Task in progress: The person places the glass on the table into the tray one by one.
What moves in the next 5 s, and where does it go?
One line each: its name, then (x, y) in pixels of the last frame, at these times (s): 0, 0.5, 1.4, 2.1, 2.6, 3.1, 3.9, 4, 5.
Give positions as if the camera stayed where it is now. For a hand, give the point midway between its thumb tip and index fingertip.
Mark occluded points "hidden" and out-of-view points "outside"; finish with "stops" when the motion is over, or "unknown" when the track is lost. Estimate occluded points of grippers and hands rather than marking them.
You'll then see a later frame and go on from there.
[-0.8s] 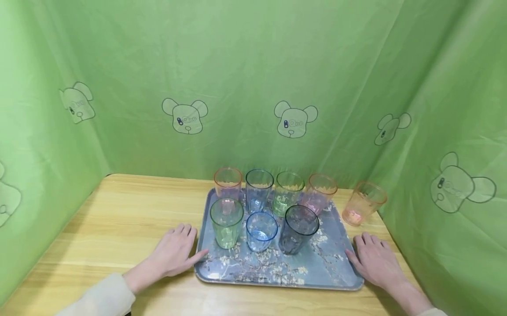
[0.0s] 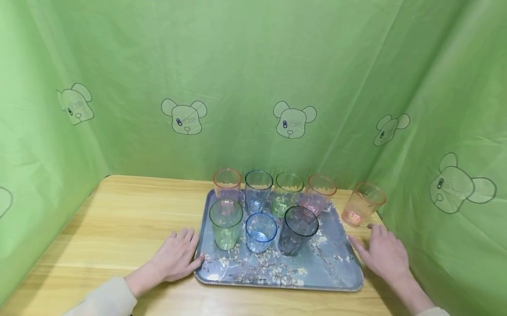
translucent pink glass: (363, 205) (363, 205) (363, 205) (361, 203) (360, 203) (361, 207) (357, 211) (357, 212) (335, 224)
right hand: (371, 231) (381, 220) (379, 211) (376, 205) (374, 206) (374, 209) (372, 213) (372, 214) (348, 227)

